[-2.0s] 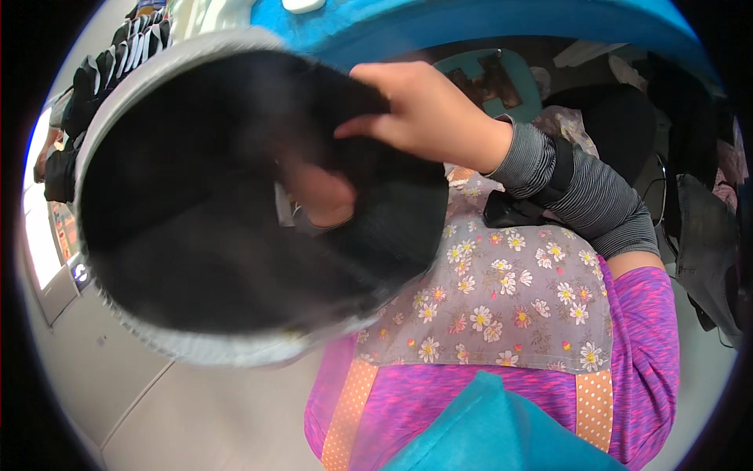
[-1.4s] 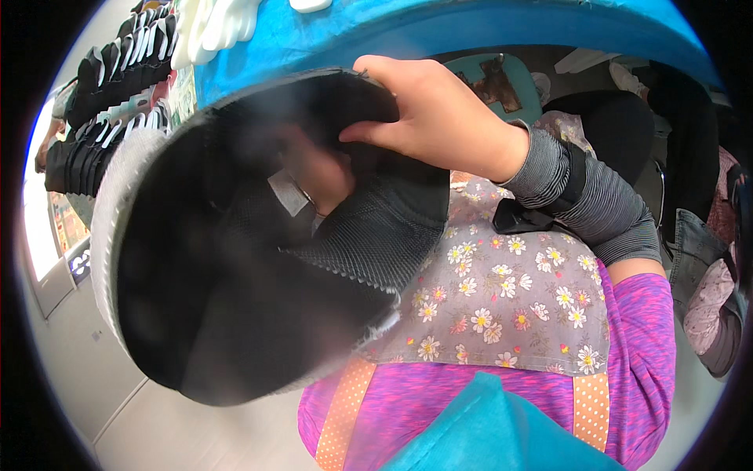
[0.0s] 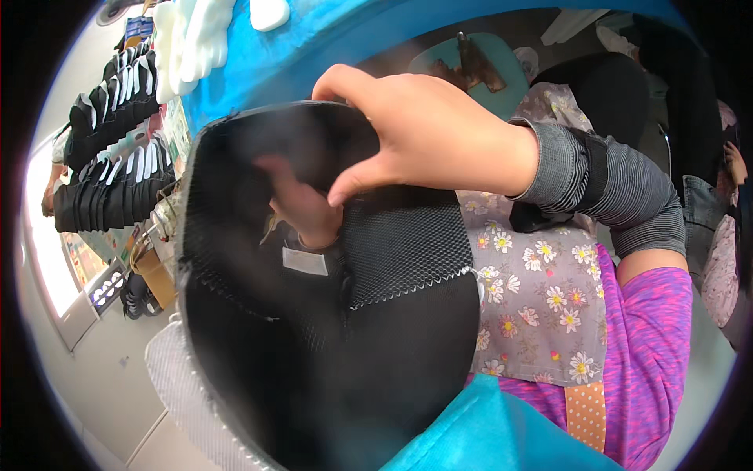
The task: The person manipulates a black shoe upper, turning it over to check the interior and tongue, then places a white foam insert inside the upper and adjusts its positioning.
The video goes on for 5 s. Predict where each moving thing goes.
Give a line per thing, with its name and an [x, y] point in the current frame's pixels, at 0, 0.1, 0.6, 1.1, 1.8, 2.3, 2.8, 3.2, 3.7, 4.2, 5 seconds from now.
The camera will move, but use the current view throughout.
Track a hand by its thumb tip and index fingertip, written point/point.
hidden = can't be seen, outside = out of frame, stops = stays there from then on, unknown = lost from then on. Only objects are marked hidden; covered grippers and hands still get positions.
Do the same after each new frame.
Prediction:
black shoe upper: [324, 294] [336, 292] [340, 288] [353, 282] [351, 140] [542, 111] [510, 120] [551, 115] [570, 113] [555, 115] [563, 118]
left hand: [244, 160]/[265, 118] [245, 159]/[264, 116] [246, 156]/[263, 113] [242, 159]/[271, 111] [310, 123]/[314, 104] [468, 132]/[439, 124] [437, 121]/[425, 99] [487, 133]/[448, 133] [499, 113]/[473, 100] [480, 114]/[466, 109] [472, 145]/[462, 143]
right hand: [345, 182]/[337, 105] [340, 163]/[335, 105] [320, 161]/[316, 103] [310, 136]/[334, 96] [281, 81]/[251, 49] [391, 53]/[422, 56] [411, 62]/[415, 9] [447, 40]/[445, 33] [448, 46]/[474, 42] [435, 40]/[451, 28] [460, 80]/[457, 76]

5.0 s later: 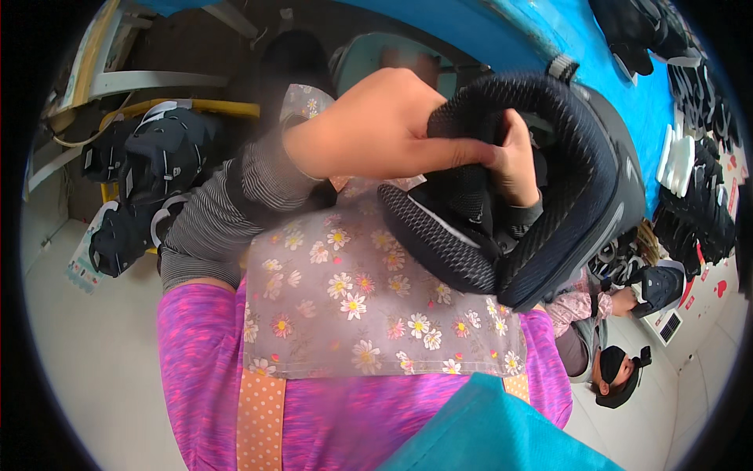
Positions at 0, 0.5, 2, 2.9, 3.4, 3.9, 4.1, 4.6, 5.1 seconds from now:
black shoe upper: [553, 194] [524, 188] [519, 222] [525, 198] [540, 218] [513, 193] [506, 195] [503, 188] [500, 184]
left hand: [473, 162]/[453, 151] [473, 156]/[438, 153] [442, 174]/[422, 156] [497, 201]/[488, 173] [500, 157]/[493, 138] [401, 146]/[377, 128] [392, 168]/[368, 149] [404, 173]/[376, 155] [405, 168]/[373, 157]
right hand: [493, 107]/[469, 93] [522, 115]/[564, 76] [469, 124]/[509, 60] [506, 120]/[496, 110] [533, 115]/[519, 94] [466, 146]/[465, 134] [452, 156]/[451, 138] [444, 177]/[442, 141] [441, 153]/[443, 135]

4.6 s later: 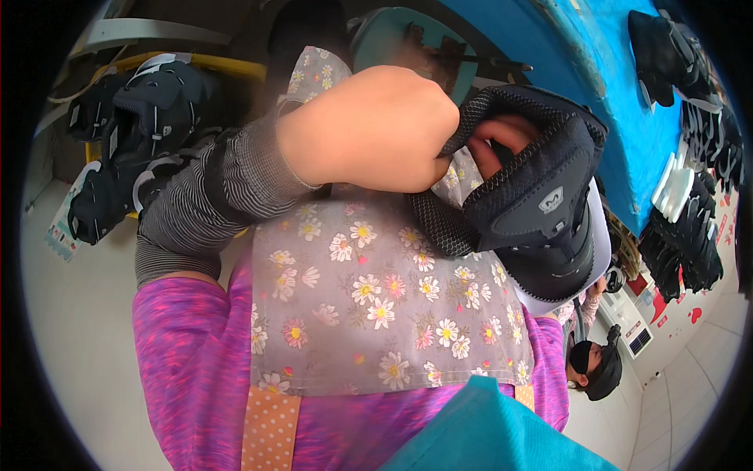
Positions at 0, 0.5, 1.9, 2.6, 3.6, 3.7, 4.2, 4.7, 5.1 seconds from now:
black shoe upper: [535, 194] [533, 190] [567, 191] [572, 192] [566, 207] [574, 206] [580, 199] [573, 201] [581, 227]
left hand: [436, 162]/[408, 137] [436, 156]/[400, 138] [478, 178]/[454, 139] [515, 161]/[513, 139] [517, 145]/[477, 126] [508, 138]/[486, 119] [512, 108]/[504, 90] [506, 131]/[474, 104] [516, 158]/[467, 129]
right hand: [474, 172]/[478, 134] [477, 146]/[484, 129] [494, 126]/[497, 66] [510, 118]/[501, 91] [605, 136]/[598, 113] [601, 110]/[595, 89] [562, 126]/[555, 90] [566, 157]/[563, 106] [564, 127]/[552, 83]

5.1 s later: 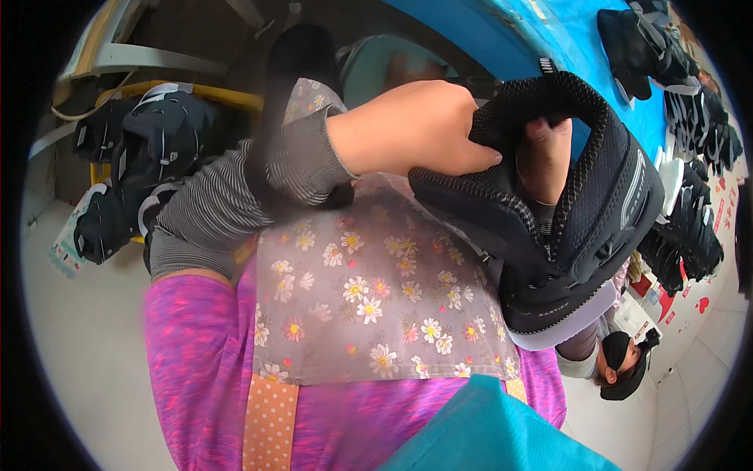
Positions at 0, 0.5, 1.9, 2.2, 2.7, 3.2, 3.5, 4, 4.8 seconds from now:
black shoe upper: [559, 224] [554, 236] [568, 182] [547, 158] [282, 16] outside [633, 48] [603, 35] [632, 72]
left hand: [489, 167]/[443, 145] [491, 196]/[460, 163] [471, 133]/[481, 109] [465, 74]/[473, 50] [390, 2]/[398, 11] outside outside outside [599, 85]/[600, 26]
right hand: [531, 133]/[518, 93] [547, 132]/[513, 130] [491, 159]/[495, 120] [501, 129]/[508, 102] [467, 107]/[488, 85] [492, 118]/[561, 70] [631, 148]/[663, 127] [621, 126]/[619, 77] [606, 94]/[572, 63]

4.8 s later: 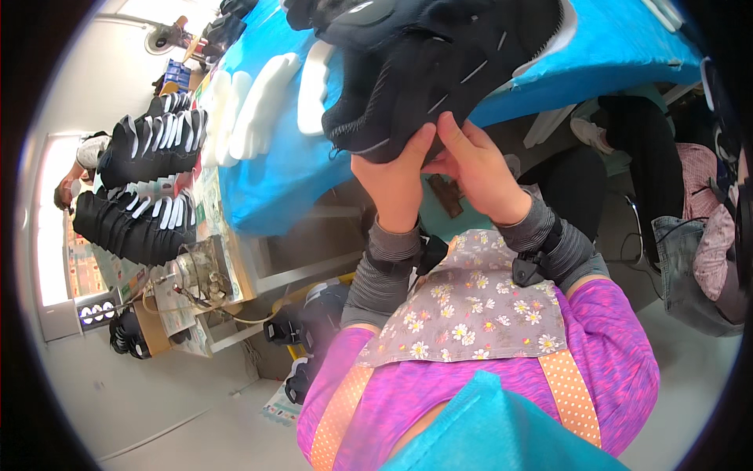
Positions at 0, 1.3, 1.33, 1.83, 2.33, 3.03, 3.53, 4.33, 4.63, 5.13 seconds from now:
black shoe upper: [435, 71] [478, 111] [478, 111] [465, 111] [474, 119] [465, 113] [483, 123] [464, 136] [445, 139] [430, 143]
left hand: [429, 127]/[388, 101] [390, 129]/[405, 115] [392, 129]/[406, 117] [400, 149]/[406, 121] [448, 153]/[438, 130] [440, 147]/[422, 127] [467, 170]/[401, 118] [454, 174]/[452, 163] [444, 168]/[441, 146] [435, 175]/[434, 160]
right hand: [444, 116]/[425, 125] [474, 122]/[475, 99] [473, 122]/[474, 99] [472, 116]/[463, 120] [476, 125]/[469, 125] [497, 128]/[477, 138] [489, 155]/[477, 141] [474, 178]/[467, 160] [466, 179]/[460, 165] [463, 169]/[458, 164]

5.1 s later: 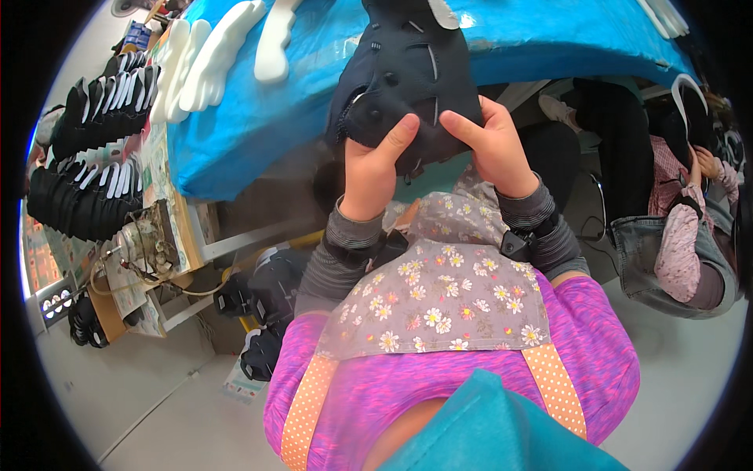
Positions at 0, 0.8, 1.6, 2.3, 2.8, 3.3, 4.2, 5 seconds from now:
black shoe upper: [406, 85] [399, 90] [387, 90] [388, 72] [403, 93] [458, 106] [402, 104] [425, 117]
left hand: [410, 120]/[410, 104] [347, 99]/[382, 82] [386, 113]/[392, 96] [413, 131]/[385, 98] [394, 148]/[385, 125] [404, 180]/[366, 135] [406, 176]/[311, 114] [396, 155]/[404, 152]
right hand: [442, 117]/[434, 112] [443, 104]/[431, 109] [440, 118]/[429, 106] [435, 103]/[416, 88] [450, 98]/[417, 94] [506, 108]/[458, 76] [462, 138]/[427, 95] [431, 130]/[428, 100]

